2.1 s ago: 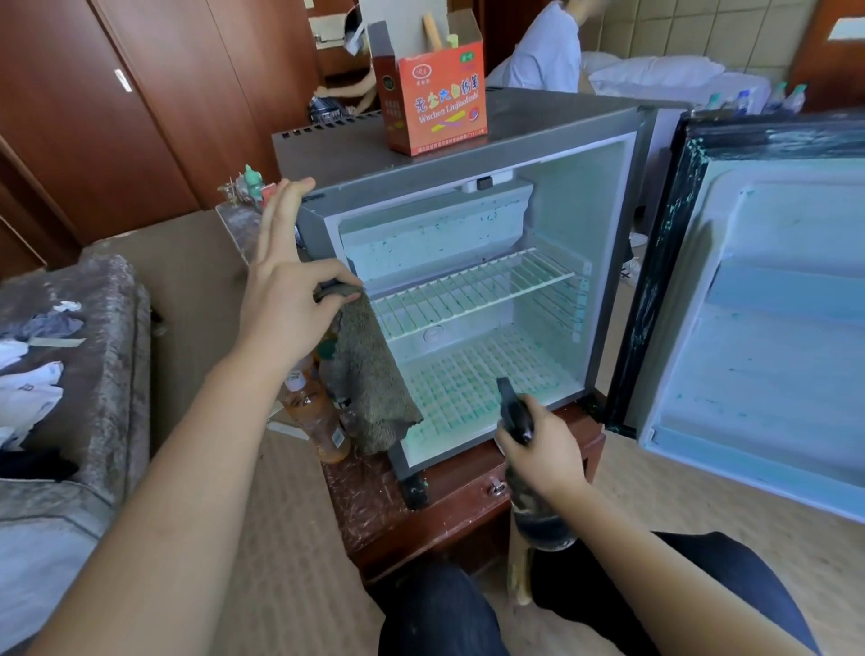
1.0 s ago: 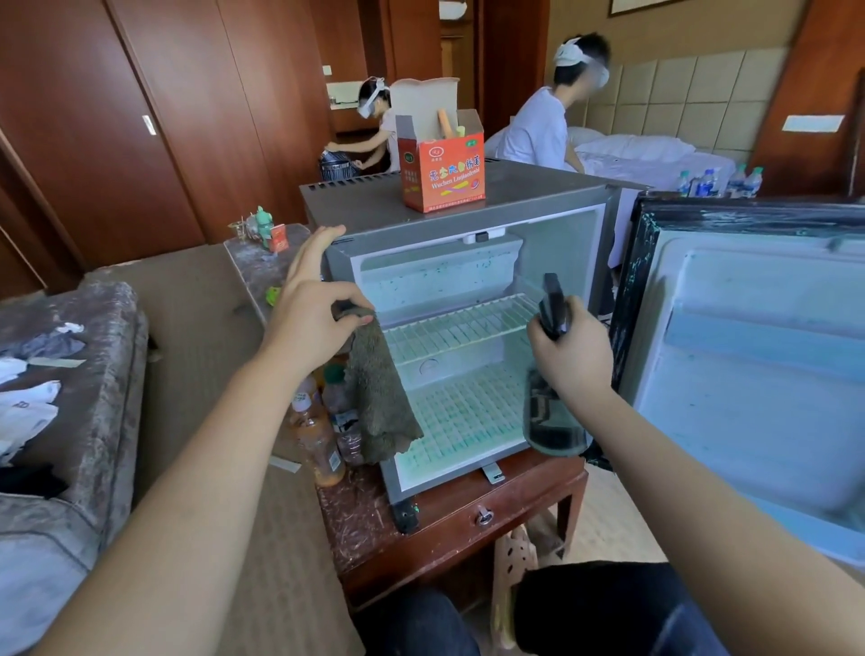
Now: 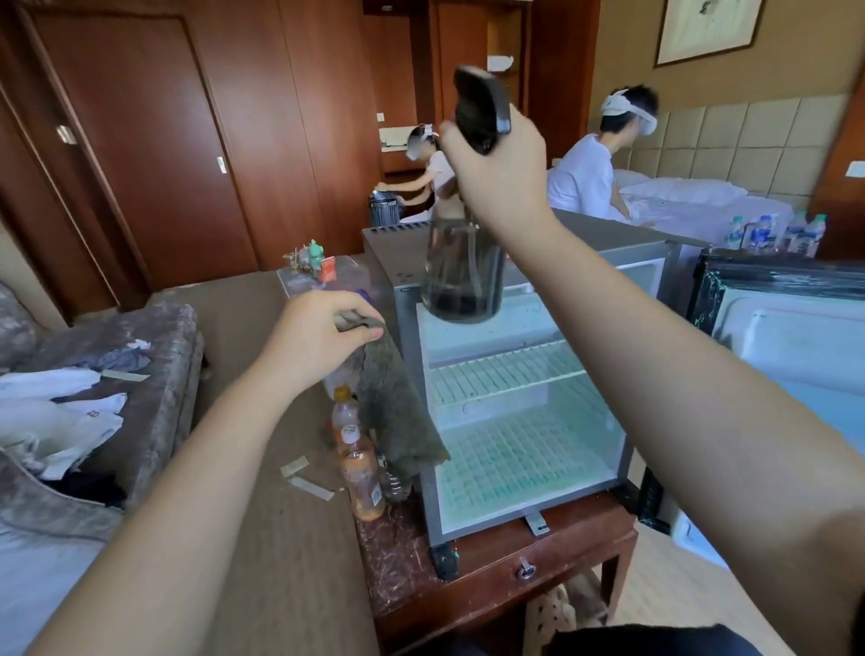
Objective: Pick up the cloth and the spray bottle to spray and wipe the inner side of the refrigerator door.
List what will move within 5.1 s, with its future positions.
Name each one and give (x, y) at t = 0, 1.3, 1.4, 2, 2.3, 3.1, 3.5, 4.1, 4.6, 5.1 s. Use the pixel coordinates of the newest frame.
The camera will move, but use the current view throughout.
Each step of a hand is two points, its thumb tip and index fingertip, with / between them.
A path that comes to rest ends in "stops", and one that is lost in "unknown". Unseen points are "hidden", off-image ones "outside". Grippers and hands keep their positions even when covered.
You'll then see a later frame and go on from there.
dark grey cleaning cloth: (396, 403) (510, 423) (610, 423) outside outside outside (812, 423) outside (728, 415) outside
dark translucent spray bottle: (468, 223) (421, 196) (421, 196) hidden hidden hidden hidden hidden hidden hidden
mini refrigerator door: (784, 365) (784, 365) (784, 365) (784, 365) outside outside outside outside outside outside
left hand: (378, 331)/(382, 326) (535, 339)/(544, 332) (616, 334)/(630, 331) (849, 376)/(830, 379) (787, 358)/(756, 384) (777, 360)/(752, 376) (773, 350)/(740, 382) (754, 347)/(744, 356) (695, 363)/(739, 354) (715, 369)/(738, 361)
right hand: (446, 127)/(460, 134) (524, 404)/(535, 346) (625, 435)/(635, 386) outside outside outside (803, 429)/(835, 409) outside (735, 368)/(774, 390) outside

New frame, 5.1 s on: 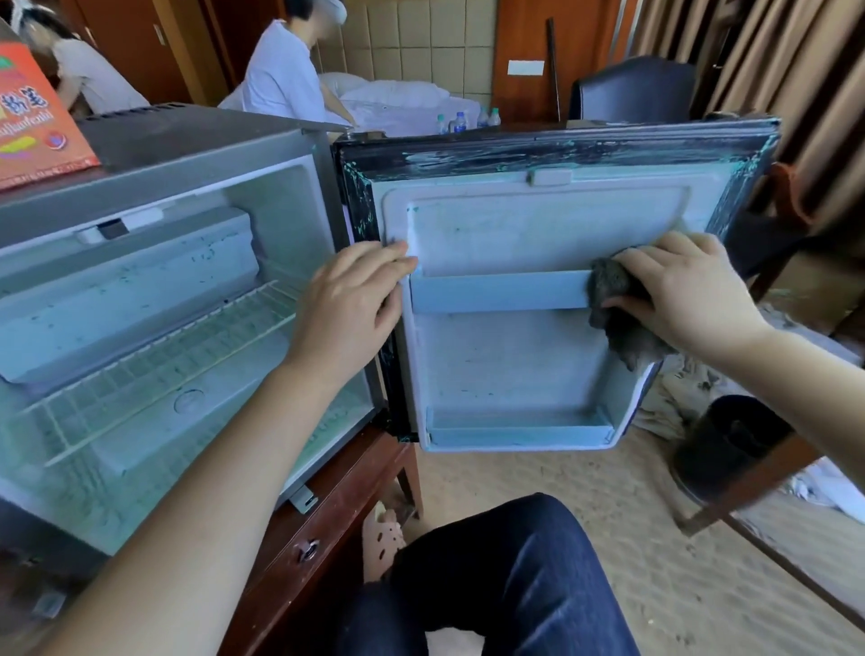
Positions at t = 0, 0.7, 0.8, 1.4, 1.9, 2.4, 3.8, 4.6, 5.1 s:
dark grey cleaning cloth: (622, 308) (435, 322) (469, 323) (597, 324) (542, 330) (547, 339) (514, 315) (612, 298) (608, 297)
mini refrigerator door: (534, 291) (544, 297) (546, 296) (539, 304) (539, 303) (537, 318) (542, 304) (528, 289) (525, 277)
left hand: (387, 281)/(407, 265) (403, 276)/(397, 279) (407, 278)/(399, 281) (498, 284)/(498, 291) (485, 283)/(486, 287) (471, 288)/(474, 293) (482, 283)/(484, 284) (495, 344)/(494, 310) (443, 450)/(452, 427)
right hand: (610, 301)/(630, 265) (429, 329)/(454, 299) (465, 326)/(486, 296) (591, 315)/(606, 260) (548, 303)/(551, 264) (522, 333)/(569, 277) (507, 297)/(533, 268) (599, 268)/(634, 261) (606, 266)/(628, 250)

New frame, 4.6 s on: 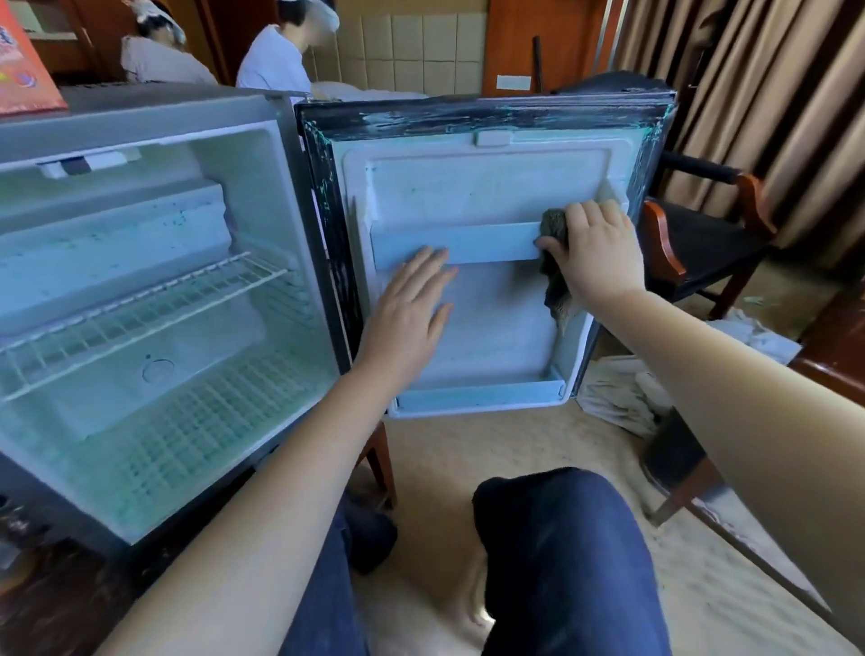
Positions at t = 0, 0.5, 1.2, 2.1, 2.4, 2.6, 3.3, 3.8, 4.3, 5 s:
dark grey cleaning cloth: (557, 264) (553, 262) (545, 410) (524, 420) (525, 415) (513, 415) (511, 407) (442, 415) (391, 408) (471, 411)
mini refrigerator door: (480, 254) (480, 250) (486, 254) (482, 262) (482, 261) (482, 266) (482, 272) (477, 291) (475, 300) (476, 293)
left hand: (445, 301)/(446, 270) (405, 418)/(413, 396) (399, 416)/(409, 399) (394, 419)/(406, 399) (393, 421)/(407, 398) (390, 421)/(406, 396) (394, 420)/(403, 395) (376, 370)/(371, 372) (377, 372)/(371, 373) (378, 376)/(373, 381)
right hand: (544, 235)/(576, 229) (549, 231)/(572, 219) (557, 404)/(554, 366) (533, 412)/(529, 383) (543, 429)/(537, 391) (528, 432)/(527, 404) (528, 416)/(522, 388) (451, 427)/(455, 401) (394, 418)/(403, 400) (465, 419)/(480, 396)

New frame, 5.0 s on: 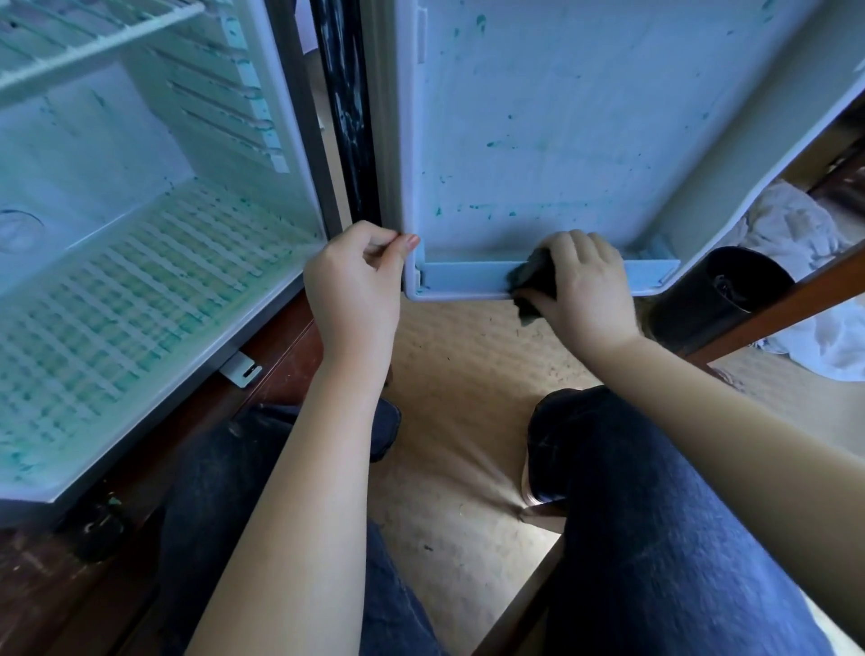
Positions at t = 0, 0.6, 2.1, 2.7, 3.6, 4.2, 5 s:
dark grey cleaning cloth: (535, 281) (422, 279) (436, 319) (439, 322) (435, 319) (443, 373) (413, 348)
mini refrigerator door: (588, 68) (579, 80) (560, 120) (558, 137) (552, 149) (559, 155) (562, 133)
left hand: (408, 231)/(398, 239) (404, 237)/(397, 244) (419, 225)/(394, 255) (424, 228)/(389, 259) (420, 227)/(388, 259) (424, 232)/(393, 258) (398, 264)/(394, 284)
right hand: (525, 292)/(550, 260) (444, 288)/(449, 270) (446, 314)/(439, 293) (449, 328)/(442, 299) (444, 322)/(433, 301) (451, 351)/(452, 335) (427, 310)/(431, 311)

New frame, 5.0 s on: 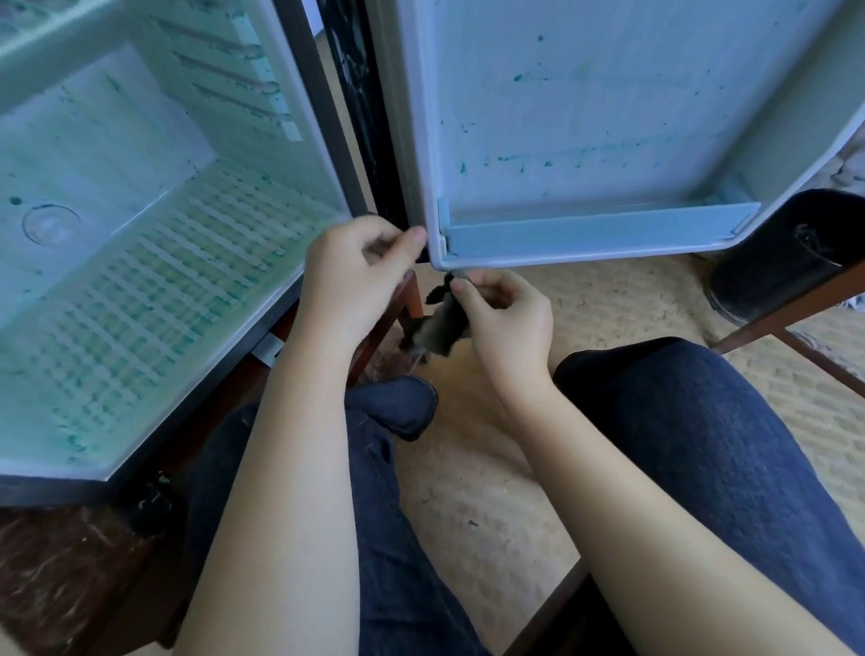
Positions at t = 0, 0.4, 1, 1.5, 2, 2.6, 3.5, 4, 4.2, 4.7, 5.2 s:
dark grey cleaning cloth: (442, 321) (468, 367) (457, 354) (429, 320) (442, 320) (410, 312) (428, 327) (445, 328) (455, 345) (514, 220) (458, 324)
mini refrigerator door: (595, 61) (595, 61) (594, 73) (587, 78) (587, 79) (587, 85) (584, 90) (597, 71) (595, 83) (640, 19) outside
left hand: (420, 229)/(418, 251) (461, 301)/(462, 297) (437, 212)/(418, 234) (435, 186)/(411, 222) (433, 187)/(408, 224) (435, 185)/(408, 222) (437, 189)/(411, 223) (431, 191)/(408, 227) (433, 190)/(409, 227) (440, 193)/(411, 235) (428, 210)/(415, 242)
right hand: (456, 279)/(460, 280) (471, 320)/(469, 299) (465, 270)/(465, 281) (457, 257)/(452, 264) (455, 286)/(448, 277) (416, 279)/(412, 275) (468, 261)/(464, 265) (459, 286)/(455, 290) (466, 257)/(469, 262) (543, 168)/(534, 152) (447, 250)/(450, 214)

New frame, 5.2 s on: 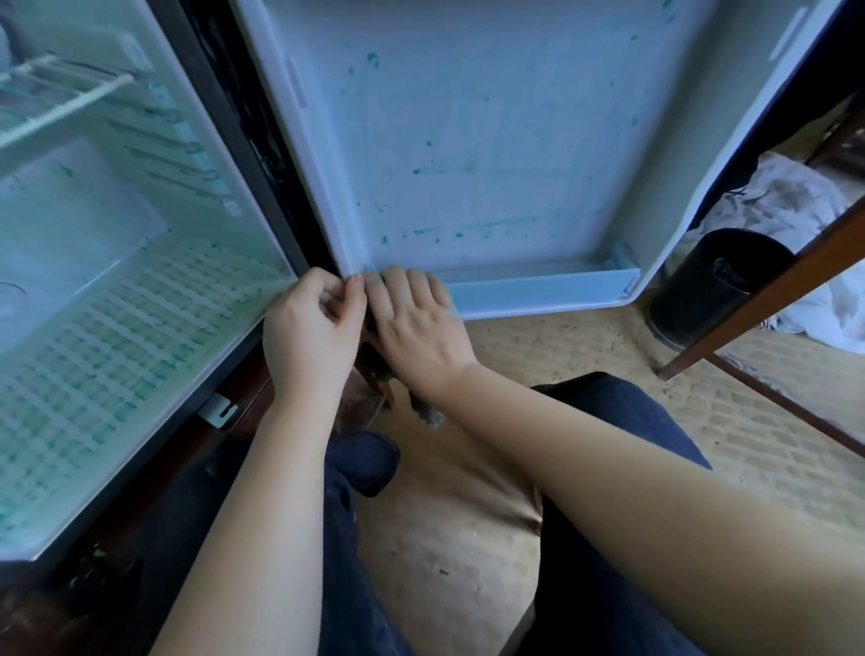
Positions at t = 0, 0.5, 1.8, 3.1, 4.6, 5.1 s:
dark grey cleaning cloth: (392, 373) (569, 307) outside outside (629, 39) (358, 59)
mini refrigerator door: (514, 81) (505, 41) outside outside outside outside
left hand: (352, 276)/(344, 303) (468, 295)/(461, 281) outside outside outside outside
right hand: (378, 307)/(377, 275) (587, 288)/(594, 260) unknown

